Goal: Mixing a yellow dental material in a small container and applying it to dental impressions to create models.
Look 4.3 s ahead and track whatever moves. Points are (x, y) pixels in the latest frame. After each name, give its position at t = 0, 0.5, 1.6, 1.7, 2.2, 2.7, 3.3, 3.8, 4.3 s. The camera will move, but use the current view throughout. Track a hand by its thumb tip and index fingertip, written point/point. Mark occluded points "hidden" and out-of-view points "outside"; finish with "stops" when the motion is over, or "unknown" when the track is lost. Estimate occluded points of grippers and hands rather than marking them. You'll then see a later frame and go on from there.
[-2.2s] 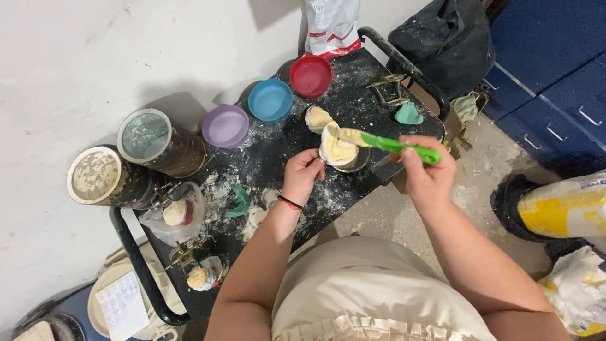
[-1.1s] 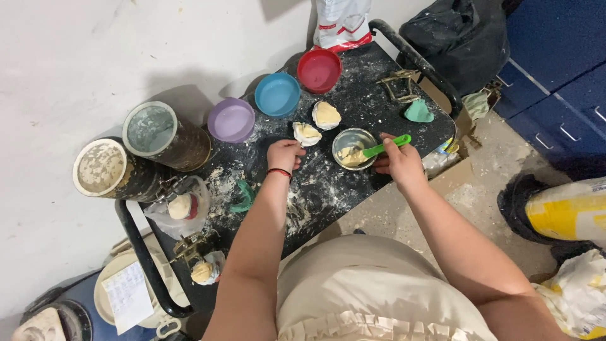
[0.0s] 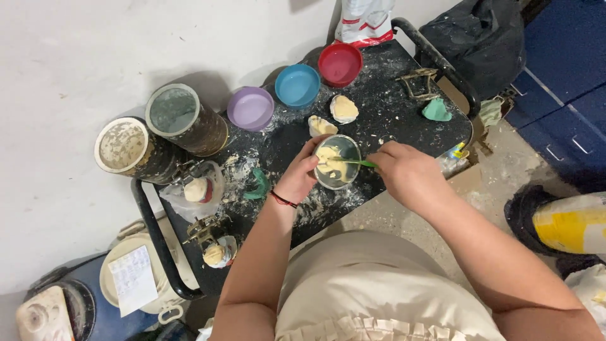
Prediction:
green spatula: (355, 162) (351, 165) (369, 152) (356, 168) (362, 167) (367, 166) (359, 164) (317, 193) (344, 139)
small gray mixing bowl: (336, 162) (343, 162) (344, 157) (339, 160) (327, 158) (323, 159) (321, 164) (305, 167) (280, 175)
left hand: (317, 155)/(329, 136) (330, 145)/(339, 136) (345, 147)/(343, 127) (338, 149)/(335, 130) (303, 144)/(313, 133) (307, 140)/(315, 133) (310, 150)/(312, 141) (288, 172)/(297, 145) (254, 171)/(266, 162)
right hand: (377, 167)/(373, 158) (369, 176)/(366, 172) (380, 160)/(378, 151) (359, 184)/(362, 173) (364, 178)/(364, 166) (387, 173)/(384, 161) (376, 170)/(378, 162) (326, 202)/(324, 196) (350, 151)/(352, 151)

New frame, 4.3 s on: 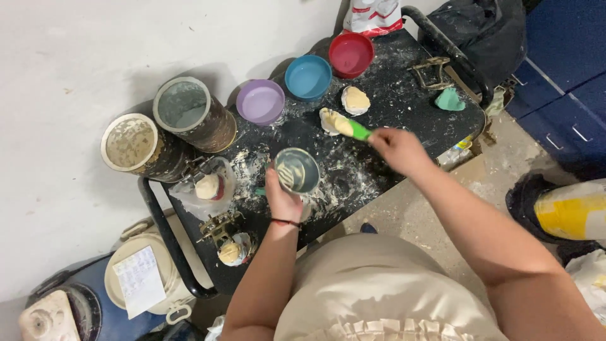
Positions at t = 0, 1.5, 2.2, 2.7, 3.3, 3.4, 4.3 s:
green spatula: (361, 132) (361, 120) (364, 119) (360, 117) (366, 122) (366, 127) (358, 131)
small gray mixing bowl: (296, 170) (314, 182) (314, 184) (310, 187) (305, 190) (306, 191) (301, 185)
left hand: (271, 167)/(281, 157) (288, 177)/(298, 167) (287, 180)/(297, 169) (281, 184)/(294, 172) (277, 187)/(289, 175) (277, 187)/(291, 174) (279, 176)/(287, 167)
right hand: (368, 143)/(369, 143) (372, 122)/(369, 115) (377, 123)/(374, 115) (369, 124)/(368, 115) (376, 131)/(376, 122) (375, 135)/(375, 126) (365, 139)/(358, 125)

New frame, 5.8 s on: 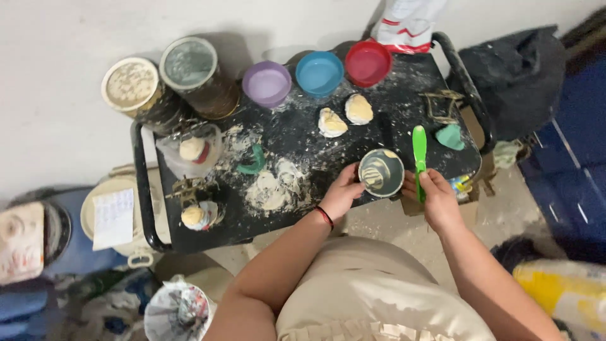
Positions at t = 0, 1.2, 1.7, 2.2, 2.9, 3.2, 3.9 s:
green spatula: (419, 161) (470, 180) (438, 166) (348, 182) (364, 190) (370, 189) (393, 179)
white-rimmed canister of yellow powder: (143, 95) (105, 86) (259, 175) (330, 194) (333, 190) (333, 188) (329, 183)
left hand: (367, 183)/(361, 163) (114, 110)/(90, 111) (252, 211)/(236, 188) (336, 229)/(324, 204) (346, 227)/(333, 203) (347, 225)/(332, 202) (336, 218)/(320, 196)
right hand: (423, 173)/(415, 177) (470, 201)/(476, 202) (461, 182)/(468, 178) (358, 189)/(351, 182) (378, 182)/(374, 180) (386, 180)/(381, 178) (408, 195)/(403, 185)

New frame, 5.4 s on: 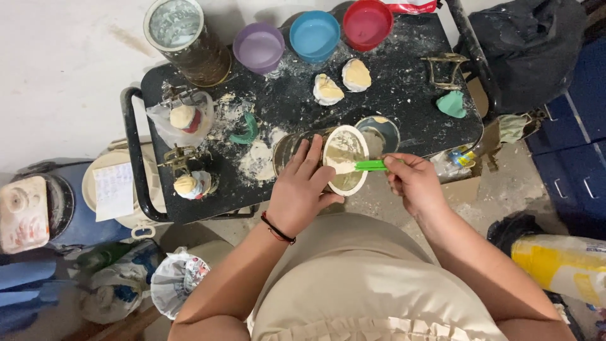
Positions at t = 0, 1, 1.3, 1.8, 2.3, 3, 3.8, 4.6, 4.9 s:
green spatula: (369, 166) (398, 151) (396, 151) (399, 149) stops
white-rimmed canister of yellow powder: (327, 159) (317, 150) (315, 151) (279, 140) (81, 34) (123, 54) hidden hidden hidden
left hand: (343, 198)/(330, 172) (323, 184)/(306, 164) (322, 187)/(305, 166) (272, 172)/(251, 163) (88, 52)/(58, 51) (138, 74)/(105, 61) outside outside outside
right hand: (385, 160)/(383, 157) (408, 160)/(403, 151) (406, 158)/(403, 150) (425, 139)/(443, 118) (433, 135)/(446, 148) (315, 184)/(334, 198) (188, 284)/(193, 279) outside outside

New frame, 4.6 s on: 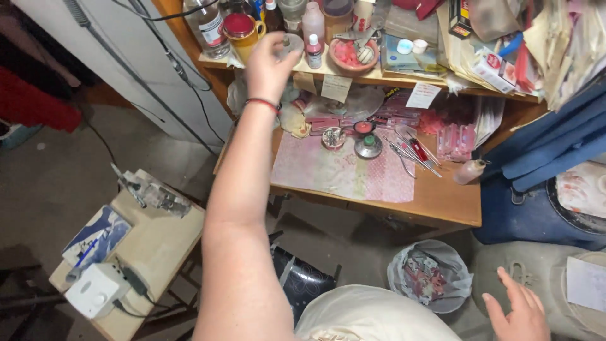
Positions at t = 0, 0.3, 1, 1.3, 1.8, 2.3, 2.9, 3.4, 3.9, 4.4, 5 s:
small translucent pink bottle: (312, 21) (311, 17) (532, 237) outside outside outside outside outside outside outside (295, 45)
left hand: (297, 51)/(285, 36) (327, 23)/(298, 26) (528, 261)/(539, 225) outside outside outside outside outside outside outside (312, 54)/(293, 37)
right hand: (486, 294)/(499, 268) (489, 283)/(493, 266) (525, 324)/(544, 309) outside outside outside outside outside outside outside (483, 316)/(493, 286)

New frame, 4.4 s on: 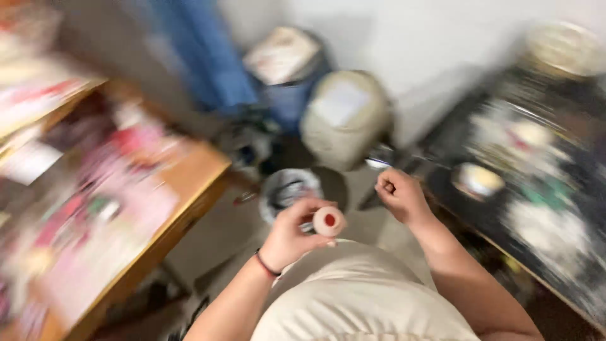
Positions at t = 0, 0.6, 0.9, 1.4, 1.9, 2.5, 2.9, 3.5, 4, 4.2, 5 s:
small translucent pink bottle: (327, 222) outside outside hidden hidden hidden hidden hidden hidden hidden hidden
left hand: (339, 243)/(329, 205) outside outside outside (244, 188)/(236, 171) outside outside outside (602, 247)/(585, 249) (604, 248)/(585, 248) outside/(599, 284)
right hand: (374, 186)/(380, 187) (290, 203)/(280, 179) (289, 201)/(285, 182) (314, 208)/(315, 190) (411, 274)/(412, 250) outside outside outside outside outside outside

